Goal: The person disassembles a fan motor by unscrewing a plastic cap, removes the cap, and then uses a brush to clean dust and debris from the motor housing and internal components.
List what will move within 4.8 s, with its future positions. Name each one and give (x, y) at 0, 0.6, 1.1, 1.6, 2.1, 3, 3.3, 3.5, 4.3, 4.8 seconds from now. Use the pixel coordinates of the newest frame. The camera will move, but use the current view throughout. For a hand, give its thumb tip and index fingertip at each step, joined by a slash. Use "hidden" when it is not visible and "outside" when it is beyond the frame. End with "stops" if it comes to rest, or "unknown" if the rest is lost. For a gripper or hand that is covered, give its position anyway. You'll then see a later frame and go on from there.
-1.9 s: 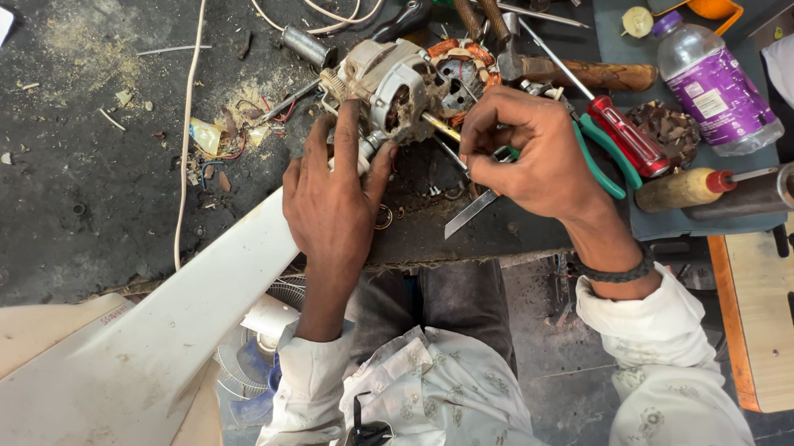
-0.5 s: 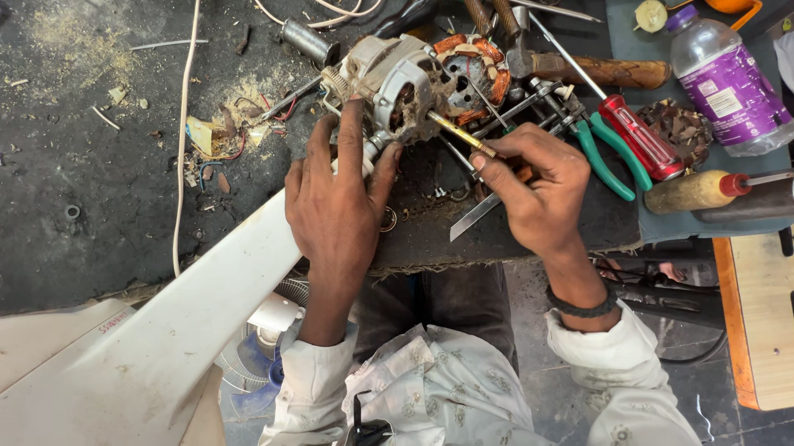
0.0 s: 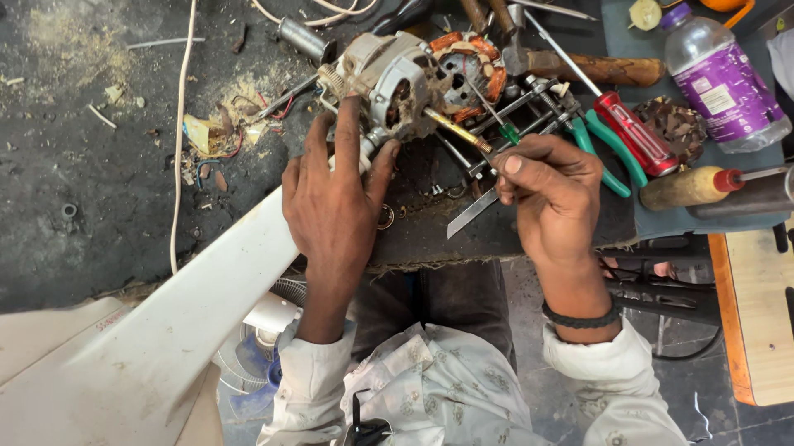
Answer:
right hand: (521, 164)/(515, 159) (482, 158)/(485, 146) (491, 152)/(490, 148) (478, 174)/(476, 176) (526, 145)/(521, 149) (575, 151)/(567, 152) (491, 173)/(495, 163) (477, 173)/(496, 129) (480, 158)/(483, 146) (536, 167)/(525, 172)

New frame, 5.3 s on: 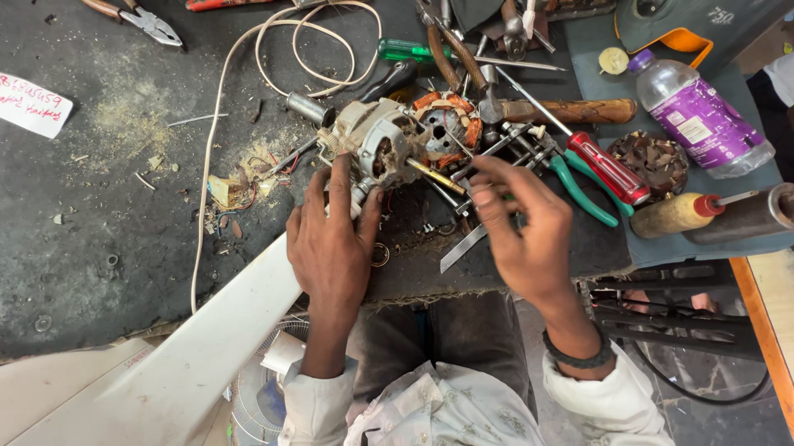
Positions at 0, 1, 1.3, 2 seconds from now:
right hand: (473, 192)/(478, 160) (443, 166)/(453, 187) (431, 184)/(452, 186) (429, 179)/(445, 163)

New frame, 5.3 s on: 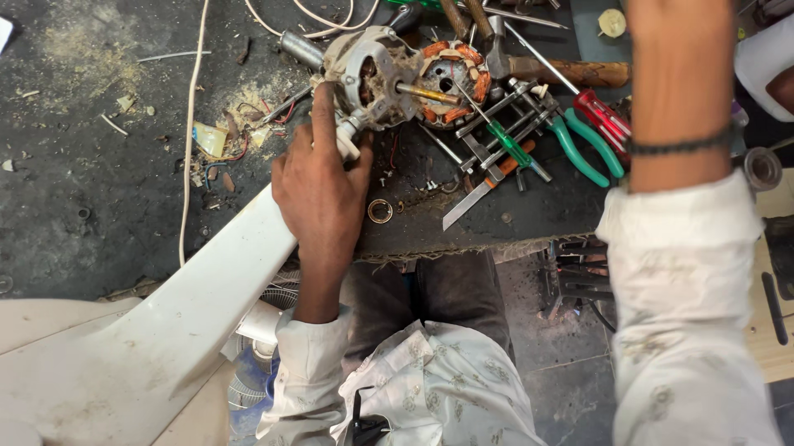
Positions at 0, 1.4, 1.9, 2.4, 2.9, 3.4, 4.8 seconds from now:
white table fan body with exposed motor: (233, 260) (243, 248) (247, 243) (248, 242) (247, 245) (246, 250) (246, 240)
paintbrush with worn red handle: hidden (489, 36) (515, 52) (552, 42) (493, 83) (520, 56) (460, 189)
left hand: (364, 150)/(319, 83) (365, 151)/(324, 90) (363, 145)/(323, 89) (361, 150)/(328, 94) (362, 149)/(329, 93) (363, 144)/(311, 90) (370, 154)/(300, 79)
right hand: (515, 3)/(516, 1) (518, 71)/(521, 49) (505, 79)/(510, 51) (518, 71)/(518, 38) (492, 96)/(494, 68) (487, 86)/(510, 73) (454, 183)/(457, 159)

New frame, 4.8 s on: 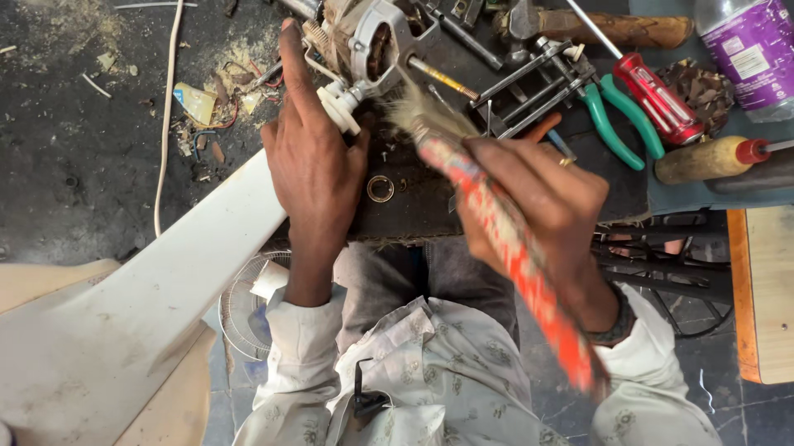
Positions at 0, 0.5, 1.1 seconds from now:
paintbrush with worn red handle: (465, 173) (458, 209) (524, 114)
left hand: (366, 124)/(276, 31) (355, 137)/(282, 37) (348, 134)/(261, 48)
right hand: (459, 166)/(464, 137) (449, 196)/(463, 150) (486, 136)/(479, 120)

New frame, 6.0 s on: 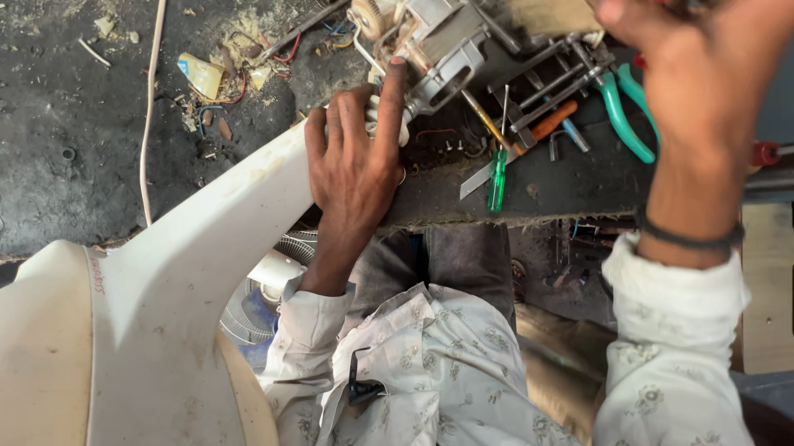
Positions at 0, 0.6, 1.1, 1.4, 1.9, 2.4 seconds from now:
white table fan body with exposed motor: (248, 204) (236, 206) (115, 212) (136, 134) (111, 75) (109, 89)
paintbrush with worn red handle: hidden (705, 100) (684, 110) (584, 117) (377, 190) (358, 196)
left hand: (372, 116)/(387, 59) (366, 117)/(380, 62) (295, 72)/(269, 5) (258, 53)/(248, 33) (235, 58)/(226, 44) (215, 59)/(207, 52)

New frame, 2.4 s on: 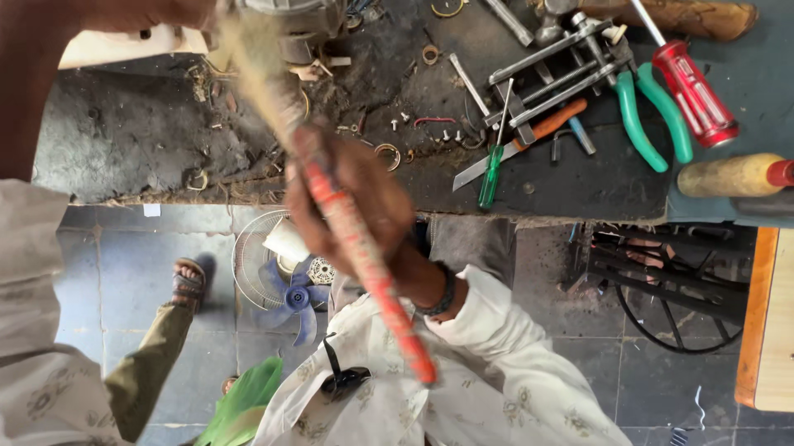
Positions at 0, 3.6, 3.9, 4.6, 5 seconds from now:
white table fan body with exposed motor: (118, 45) hidden outside outside outside
paintbrush with worn red handle: (316, 173) (396, 138) (358, 168) (361, 177) (266, 212)
right hand: (294, 174)/(300, 160) (350, 135)/(375, 116) (328, 168)/(344, 160) (319, 153)/(364, 112) (232, 224)/(227, 206)

